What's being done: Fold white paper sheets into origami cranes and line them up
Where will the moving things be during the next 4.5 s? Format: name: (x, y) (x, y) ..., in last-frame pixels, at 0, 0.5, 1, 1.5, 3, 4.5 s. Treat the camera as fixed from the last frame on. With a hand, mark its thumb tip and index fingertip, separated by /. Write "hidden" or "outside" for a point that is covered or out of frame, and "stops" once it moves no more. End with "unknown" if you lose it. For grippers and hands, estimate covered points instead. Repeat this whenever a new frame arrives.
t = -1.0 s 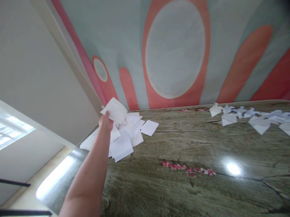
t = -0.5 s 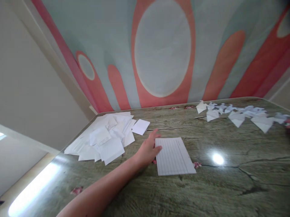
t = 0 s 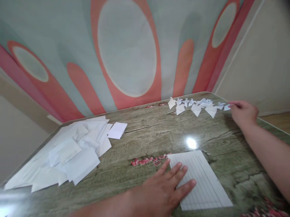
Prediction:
white lined paper sheet: (198, 180) (167, 150) (161, 151) (160, 146) stops
left hand: outside/(195, 183) (163, 171)/(163, 151) (156, 171)/(161, 151) (156, 161)/(161, 150) (151, 154)/(147, 157) (149, 152)/(147, 157)

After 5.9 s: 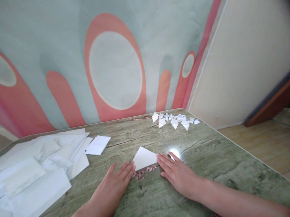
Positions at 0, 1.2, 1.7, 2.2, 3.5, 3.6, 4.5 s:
white lined paper sheet: (145, 159) (151, 156) (144, 175) (145, 170) (144, 166) (144, 166) (146, 161)
left hand: (120, 185)/(136, 171) (140, 167)/(146, 148) (131, 186)/(136, 185) unknown
right hand: (161, 172)/(156, 160) (160, 164)/(157, 165) (160, 193)/(148, 171) (161, 174)/(157, 176) (157, 161)/(163, 165) (157, 161)/(163, 165) (148, 196)/(142, 173)

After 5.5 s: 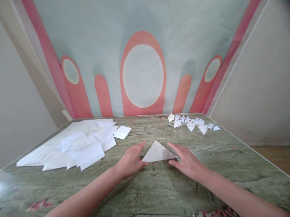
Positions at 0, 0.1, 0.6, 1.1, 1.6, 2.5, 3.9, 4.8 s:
white lined paper sheet: (158, 153) (158, 153) (157, 151) (159, 160) (157, 154) stops
left hand: (144, 163)/(145, 143) (148, 163)/(150, 140) (152, 165)/(152, 142) (148, 173)/(156, 161) (148, 161)/(148, 163) (145, 157)/(143, 162) (147, 165)/(160, 160) (139, 175)/(149, 163)
right hand: (172, 160)/(169, 144) (168, 161)/(165, 140) (169, 157)/(166, 161) (176, 165)/(163, 158) (168, 158)/(168, 160) (169, 156)/(172, 161) (169, 155)/(172, 157) (173, 170)/(166, 162)

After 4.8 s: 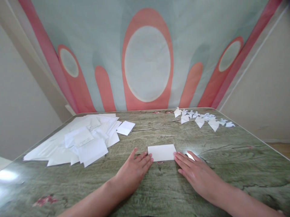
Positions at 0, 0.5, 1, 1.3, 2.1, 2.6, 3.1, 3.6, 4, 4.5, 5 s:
white lined paper sheet: (162, 153) (153, 155) (153, 155) (156, 143) (158, 131) (164, 135) (164, 132) (164, 137) (161, 129) (162, 129) (161, 133)
left hand: (143, 173)/(154, 161) (139, 157)/(143, 147) (148, 165)/(151, 148) (150, 145)/(148, 141) (152, 132)/(151, 135) (155, 135)/(154, 136) (152, 131)/(151, 134) (156, 136)/(158, 140) (152, 129)/(151, 131) (154, 131)/(152, 133) (155, 136)/(153, 129)
right hand: (181, 169)/(173, 159) (186, 154)/(181, 146) (162, 164)/(158, 146) (164, 145)/(165, 145) (171, 133)/(172, 130) (169, 138)/(168, 132) (170, 136)/(171, 132) (164, 145)/(162, 144) (169, 135)/(170, 129) (170, 134)/(168, 133) (168, 138)/(169, 141)

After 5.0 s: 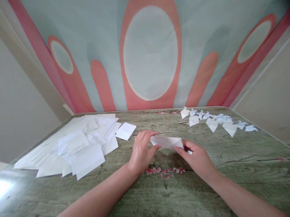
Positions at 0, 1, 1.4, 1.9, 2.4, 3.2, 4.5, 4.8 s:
white lined paper sheet: (167, 142) (163, 185) (168, 189) (173, 178) (173, 184) (176, 177) (166, 162) (166, 161)
left hand: (159, 145)/(158, 136) (156, 152)/(166, 138) (160, 203)/(182, 167) (161, 177)/(184, 159) (157, 181)/(177, 161) (156, 178)/(168, 168) (155, 174)/(152, 173) (152, 164)/(149, 171)
right hand: (176, 147)/(177, 150) (175, 148)/(174, 147) (172, 153)/(171, 157) (172, 153)/(170, 156) (172, 154)/(170, 156) (175, 154)/(171, 149) (182, 167)/(185, 173) (182, 163)/(186, 171)

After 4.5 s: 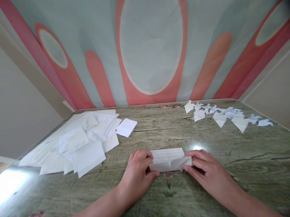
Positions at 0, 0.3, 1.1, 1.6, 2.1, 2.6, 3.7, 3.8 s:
white lined paper sheet: (169, 160) (169, 159) (168, 159) (168, 158) (167, 158) (159, 156) (166, 120) (167, 120)
left hand: (157, 172)/(154, 172) (154, 162)/(150, 170) (155, 162)/(150, 168) (155, 162)/(159, 159) (163, 184)/(169, 167) (143, 161)/(147, 157) (158, 127)/(156, 131) (161, 127)/(159, 132)
right hand: (186, 165)/(189, 171) (186, 161)/(190, 169) (185, 161)/(192, 168) (185, 160)/(192, 166) (183, 183)/(173, 167) (194, 167)/(187, 156) (175, 130)/(174, 132) (175, 130)/(174, 131)

